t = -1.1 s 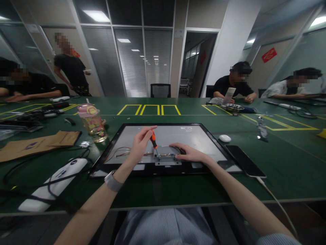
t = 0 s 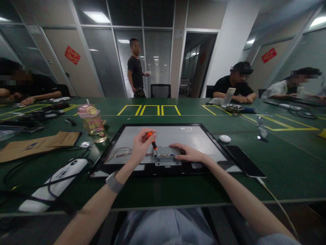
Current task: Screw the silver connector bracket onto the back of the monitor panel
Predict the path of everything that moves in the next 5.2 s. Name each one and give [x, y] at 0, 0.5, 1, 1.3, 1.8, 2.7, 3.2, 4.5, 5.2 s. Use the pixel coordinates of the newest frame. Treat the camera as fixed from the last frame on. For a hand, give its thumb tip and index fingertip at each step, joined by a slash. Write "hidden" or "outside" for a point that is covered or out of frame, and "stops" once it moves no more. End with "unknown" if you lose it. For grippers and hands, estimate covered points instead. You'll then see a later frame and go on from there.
left hand: [155, 136]/[156, 133] [153, 134]/[156, 132] [151, 133]/[156, 129] [154, 135]/[154, 128] [155, 135]/[157, 130] [148, 131]/[154, 128] [150, 132]/[155, 128] [152, 133]/[156, 131] [149, 132]/[155, 129]

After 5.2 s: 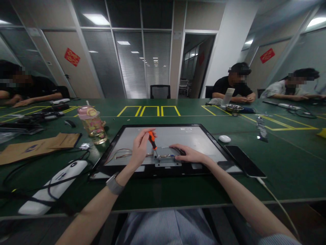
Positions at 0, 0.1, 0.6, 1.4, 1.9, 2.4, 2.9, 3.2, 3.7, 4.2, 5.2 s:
left hand: [148, 133]/[155, 130] [151, 134]/[156, 131] [151, 134]/[156, 132] [153, 136]/[157, 133] [151, 136]/[157, 131] [153, 136]/[156, 130] [154, 137]/[157, 132] [149, 135]/[155, 128] [149, 134]/[155, 128] [152, 135]/[155, 132] [148, 133]/[154, 128]

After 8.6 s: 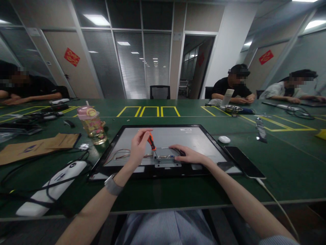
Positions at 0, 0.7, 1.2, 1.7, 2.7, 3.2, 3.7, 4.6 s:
left hand: [149, 133]/[152, 131] [152, 136]/[157, 133] [152, 135]/[156, 133] [152, 135]/[156, 132] [156, 137]/[156, 133] [154, 137]/[157, 135] [152, 134]/[156, 130] [152, 134]/[155, 131]

